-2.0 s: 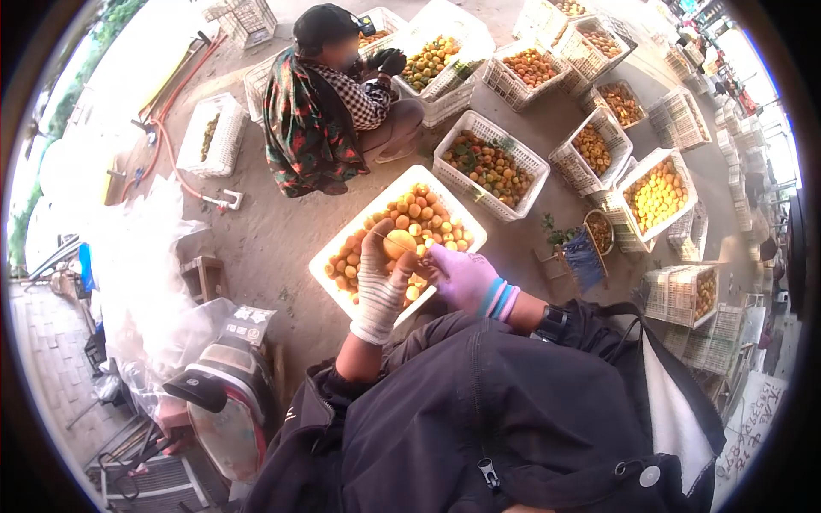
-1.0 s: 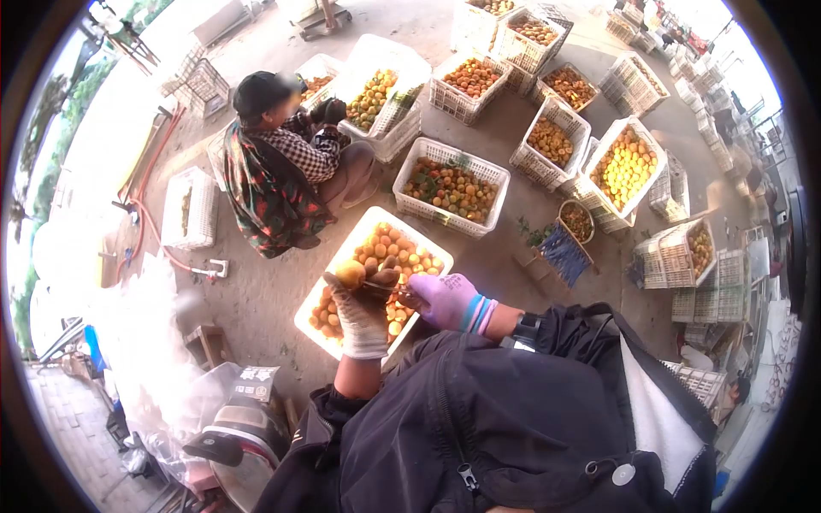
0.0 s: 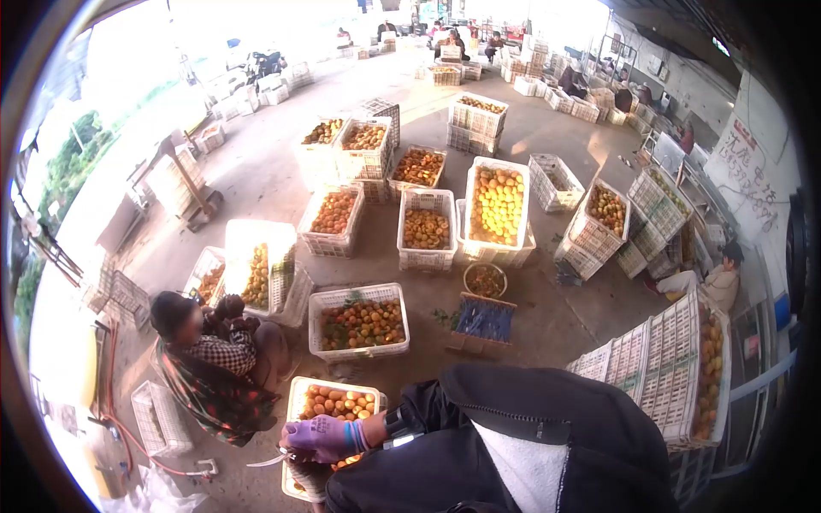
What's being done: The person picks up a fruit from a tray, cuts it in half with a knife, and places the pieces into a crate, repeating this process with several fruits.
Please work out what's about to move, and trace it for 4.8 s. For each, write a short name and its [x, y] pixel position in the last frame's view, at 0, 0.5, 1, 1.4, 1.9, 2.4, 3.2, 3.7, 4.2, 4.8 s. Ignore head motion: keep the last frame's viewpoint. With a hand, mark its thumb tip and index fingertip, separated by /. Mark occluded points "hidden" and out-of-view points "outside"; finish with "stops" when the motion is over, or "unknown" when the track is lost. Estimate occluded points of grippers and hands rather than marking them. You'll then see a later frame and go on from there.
small curved knife: [277, 458] [282, 460] [273, 474] [268, 468] [284, 459] [312, 420] [415, 327] [449, 231] [415, 362] [439, 394]
yellow-orange apricot: [299, 455] [288, 470] [284, 485] [281, 472] [291, 466] [318, 430] [417, 343] [433, 209] hidden hidden
left hand: [280, 434]/[291, 415] [280, 464]/[288, 447] [280, 476]/[288, 468] [307, 480]/[304, 481] [270, 456]/[297, 443] [320, 396]/[342, 391] [378, 344]/[382, 343] [362, 421]/[366, 426] [372, 473]/[372, 476] [327, 432]/[327, 429]
right hand: [303, 449]/[290, 440] [303, 465]/[280, 452] [288, 484]/[277, 476] [271, 475]/[270, 467] [291, 468]/[287, 452] [325, 427]/[322, 419] [418, 335]/[416, 340] [446, 227]/[452, 234] [419, 365]/[421, 364] [438, 398]/[443, 394]

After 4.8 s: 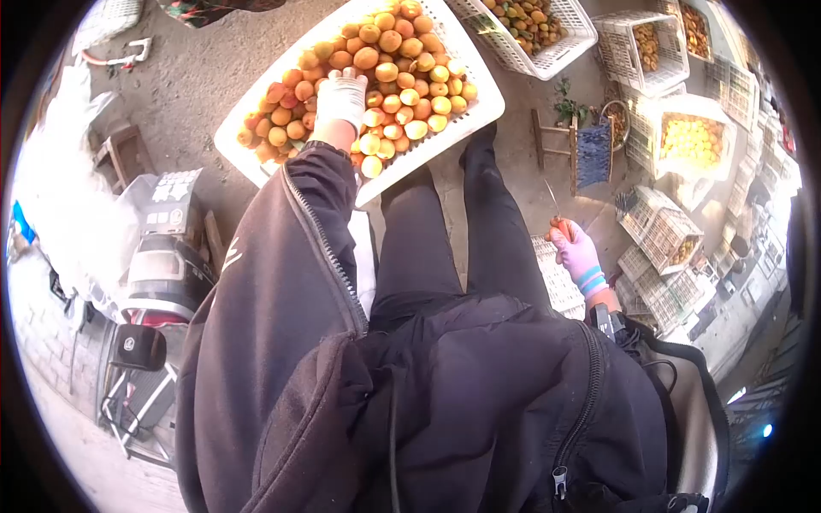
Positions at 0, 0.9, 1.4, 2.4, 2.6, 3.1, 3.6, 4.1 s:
small curved knife: [557, 215] [469, 206] [493, 276] [433, 317] [426, 307] [427, 282] [410, 329] [579, 261]
yellow-orange apricot: hidden [395, 188] [447, 278] [383, 344] [383, 349] [325, 278] [406, 345] [501, 256]
left hand: [358, 83]/[360, 77] [364, 171]/[402, 135] [491, 331]/[440, 180] [405, 394]/[411, 264] [405, 390]/[397, 260] [244, 263]/[358, 228] [396, 380]/[433, 279] [360, 293]/[363, 236]
right hand: [556, 224]/[554, 217] [478, 225]/[466, 199] [508, 312]/[502, 280] [456, 339]/[476, 312] [455, 330]/[473, 302] [471, 303]/[486, 290] [409, 370]/[399, 292] [559, 304]/[528, 250]

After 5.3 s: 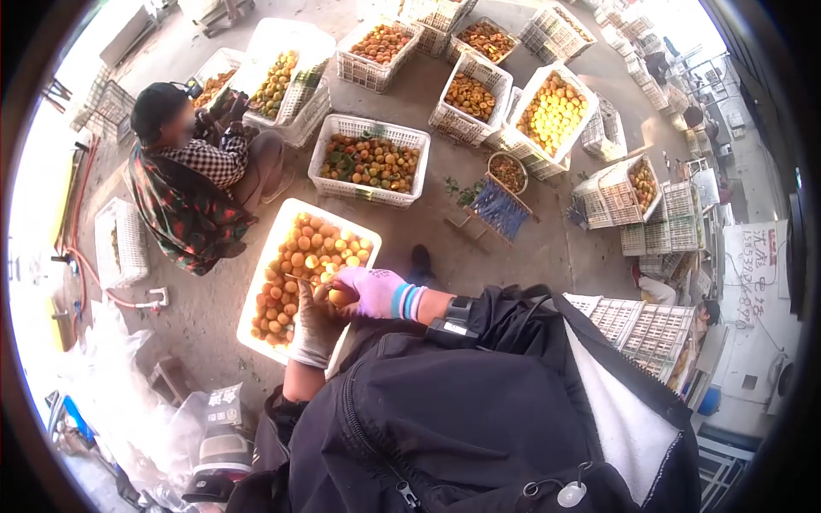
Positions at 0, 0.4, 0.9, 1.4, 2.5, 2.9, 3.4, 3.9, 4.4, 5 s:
small curved knife: [328, 285] [429, 189] [492, 123] [483, 210] [348, 243] [351, 244] [332, 278] [347, 335] [385, 385] [325, 409]
yellow-orange apricot: [340, 295] [429, 212] [486, 129] hidden hidden hidden hidden hidden hidden hidden
red-blushed apricot: hidden hidden hidden hidden [300, 259] [310, 253] [293, 280] [315, 346] [352, 391] [258, 451]
left hand: [302, 273]/[345, 269] [354, 245]/[373, 247] [371, 278]/[374, 283] [307, 263]/[299, 255] [291, 259]/[288, 241] [318, 250]/[288, 245] [319, 278]/[276, 260] [308, 350]/[307, 315] [344, 405]/[336, 369] [240, 462]/[259, 426]
right hand: [349, 304]/[338, 279] [430, 202]/[427, 197] [489, 115]/[487, 122] [481, 222]/[481, 221] [357, 242]/[362, 243] [362, 245]/[364, 238] [344, 279]/[343, 270] [361, 334]/[356, 323] [392, 388]/[392, 375] [326, 411]/[326, 404]

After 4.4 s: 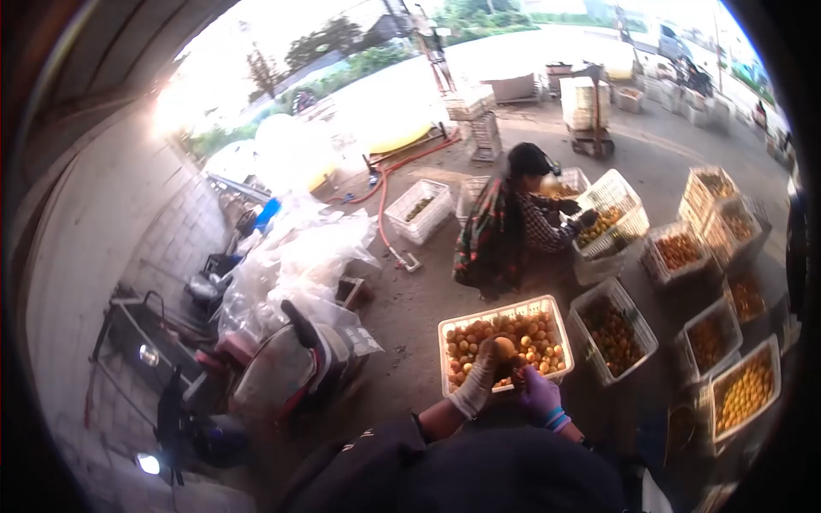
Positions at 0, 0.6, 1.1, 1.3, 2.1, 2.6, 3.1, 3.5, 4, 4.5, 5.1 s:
small curved knife: [516, 368] [459, 362] [440, 327] [447, 321] [481, 305] [484, 303] [449, 313] [465, 344] [490, 341] [562, 396] [624, 355]
red-blushed apricot: [503, 349] [413, 318] [428, 335] [433, 336] [455, 324] [476, 319] [444, 318] [446, 358] [452, 344] [534, 391] [600, 362]
left hand: [497, 340]/[508, 336] [403, 305]/[436, 313] [416, 321]/[443, 329] [416, 302]/[446, 321] [452, 309]/[468, 317] [461, 298]/[471, 296] [459, 291]/[478, 313] [460, 332]/[474, 346] [455, 333]/[465, 322] [491, 364]/[501, 351] [464, 374]/[462, 370]
right hand: [518, 371]/[523, 370] [458, 363]/[464, 361] [425, 338]/[439, 325] [430, 338]/[442, 322] [463, 317]/[474, 307] [462, 305]/[475, 305] [439, 318]/[459, 303] [463, 350]/[468, 344] [478, 338]/[475, 332] [565, 388]/[554, 383] [619, 352]/[611, 353]

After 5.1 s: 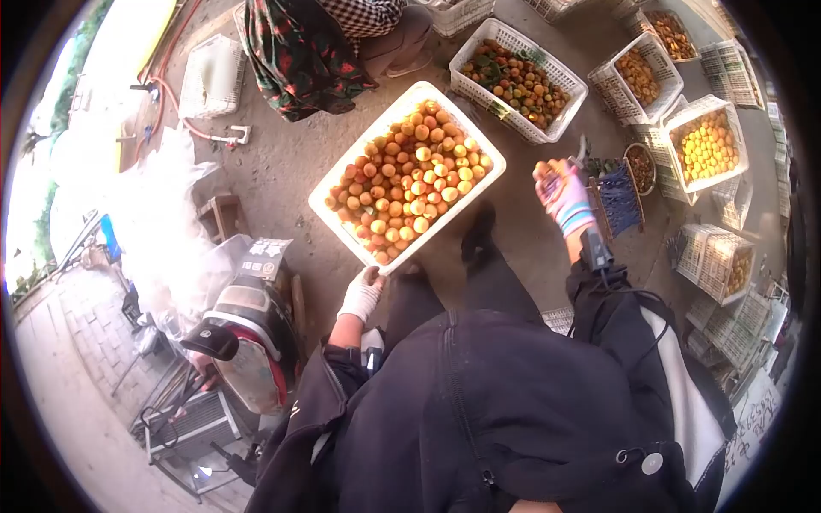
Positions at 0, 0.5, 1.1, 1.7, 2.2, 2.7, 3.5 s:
small curved knife: [580, 156] [506, 283] [385, 265] [374, 309] [308, 292] [329, 291] [375, 338]
yellow-orange apricot: hidden hidden [359, 237] [337, 288] [276, 284] [285, 271] [339, 345]
left hand: [385, 271]/[379, 262] [382, 223]/[385, 214] [370, 246]/[368, 212] [345, 305]/[331, 255] [278, 303]/[283, 253] [282, 281]/[291, 239] [351, 358]/[338, 308]
right hand: [569, 153]/[558, 156] [496, 284]/[491, 287] [393, 284]/[394, 279] [380, 329]/[380, 315] [313, 324]/[313, 298] [331, 312]/[346, 294] [391, 352]/[401, 332]

